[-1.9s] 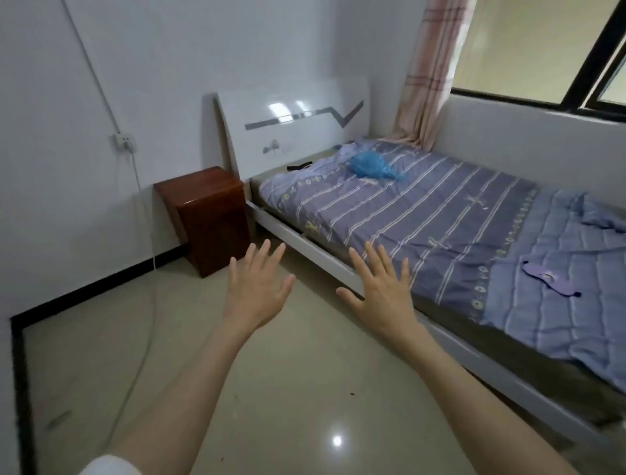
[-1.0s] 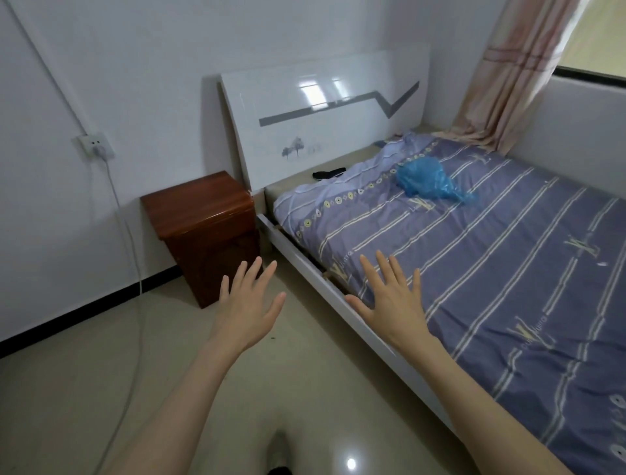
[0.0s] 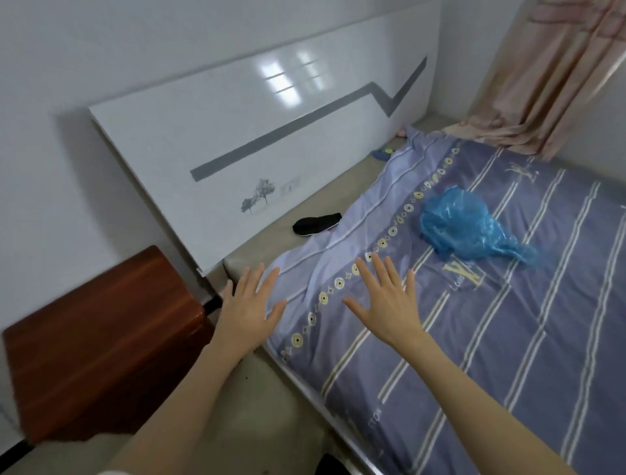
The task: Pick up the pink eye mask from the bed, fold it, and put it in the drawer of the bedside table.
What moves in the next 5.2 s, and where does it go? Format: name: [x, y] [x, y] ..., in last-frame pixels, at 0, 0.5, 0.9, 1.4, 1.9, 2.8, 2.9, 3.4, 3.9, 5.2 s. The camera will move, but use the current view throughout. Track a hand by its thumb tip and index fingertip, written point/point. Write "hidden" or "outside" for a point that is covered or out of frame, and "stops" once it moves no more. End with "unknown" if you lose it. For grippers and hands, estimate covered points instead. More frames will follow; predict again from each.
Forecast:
pink eye mask with black back and strap: [317, 224] [317, 224] [317, 224] [317, 224] [311, 216] [217, 245] [183, 259] outside outside outside
left hand: [285, 297]/[274, 267] [291, 257]/[293, 241] [300, 234]/[302, 223] [301, 231]/[303, 230] [301, 226]/[302, 227] [202, 260]/[196, 249] [167, 283]/[166, 276] outside outside outside
right hand: [345, 294]/[360, 254] [330, 255]/[344, 238] [316, 254]/[330, 245] [317, 255]/[328, 253] [313, 244]/[331, 234] [225, 238]/[225, 244] [192, 251]/[193, 256] outside/[7, 331] outside outside

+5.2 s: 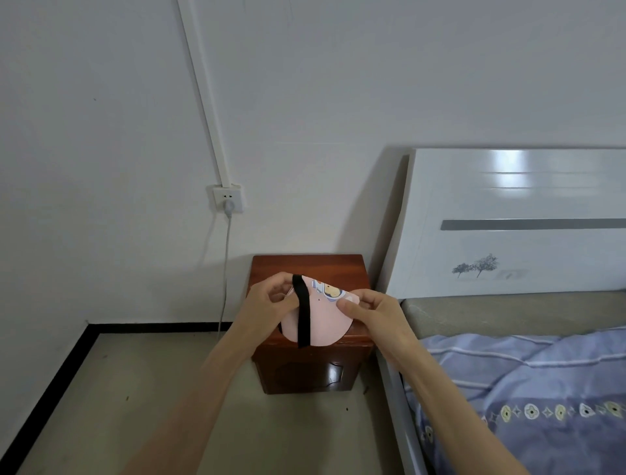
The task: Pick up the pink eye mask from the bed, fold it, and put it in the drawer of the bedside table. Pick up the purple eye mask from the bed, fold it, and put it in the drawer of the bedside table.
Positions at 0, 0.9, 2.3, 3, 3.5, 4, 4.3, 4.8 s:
pink eye mask with black back and strap: [316, 311] [353, 375] [348, 405] [281, 357] [274, 357] [274, 357] [274, 357] hidden
wooden bedside table drawer: [311, 356] [311, 356] [311, 371] stops
left hand: [303, 289]/[311, 286] [283, 361]/[272, 353] [266, 381]/[251, 379] [264, 383]/[246, 379] [257, 381]/[243, 376] [294, 375]/[297, 348] outside/[411, 437] unknown
right hand: [337, 302]/[335, 301] [361, 370]/[361, 369] [357, 396]/[355, 392] [290, 360]/[293, 355] [289, 362]/[290, 362] [355, 407]/[373, 376] outside unknown

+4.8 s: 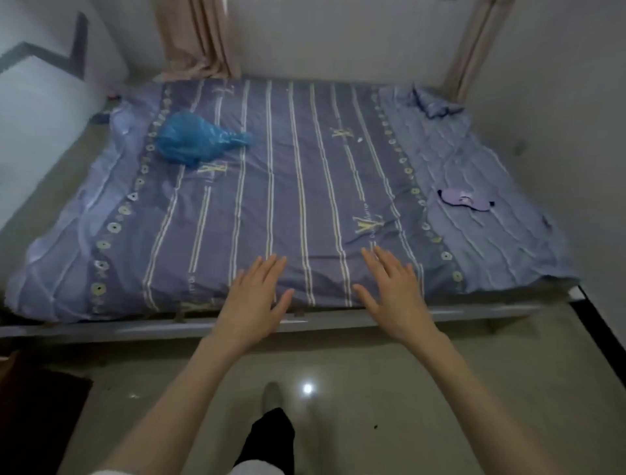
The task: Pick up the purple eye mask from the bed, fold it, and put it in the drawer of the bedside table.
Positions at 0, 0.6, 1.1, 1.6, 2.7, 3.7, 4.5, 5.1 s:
purple cartoon eye mask: [466, 199] [466, 199] [466, 199] [466, 199] [503, 167] [543, 151] [428, 332] [167, 418]
left hand: [290, 289]/[282, 255] [445, 211]/[440, 194] [487, 208]/[482, 197] [465, 213]/[464, 201] [493, 161]/[494, 160] [558, 153]/[543, 152] [465, 388]/[474, 404] outside
right hand: [354, 283]/[363, 247] [508, 225]/[518, 207] [533, 211]/[540, 201] [497, 224]/[500, 213] [527, 143]/[510, 149] [553, 148]/[537, 150] [456, 326]/[443, 323] [196, 404]/[164, 406]

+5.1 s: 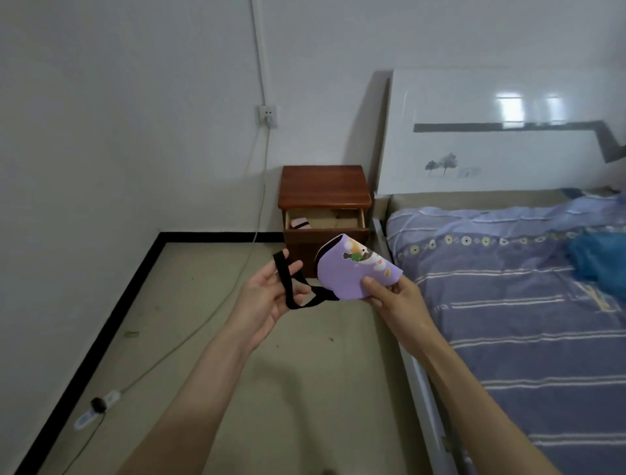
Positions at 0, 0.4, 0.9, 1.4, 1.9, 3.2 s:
purple cartoon eye mask: [353, 268] [328, 222] [301, 183] [321, 188] [333, 223] [331, 215]
left hand: [292, 280]/[297, 256] [304, 212]/[305, 200] [292, 163]/[293, 162] [320, 178]/[318, 174] [325, 221]/[322, 224] [304, 212]/[306, 218]
right hand: [361, 279]/[359, 264] [334, 221]/[330, 212] [305, 175]/[302, 172] [325, 183]/[325, 184] [340, 217]/[340, 220] [357, 208]/[348, 224]

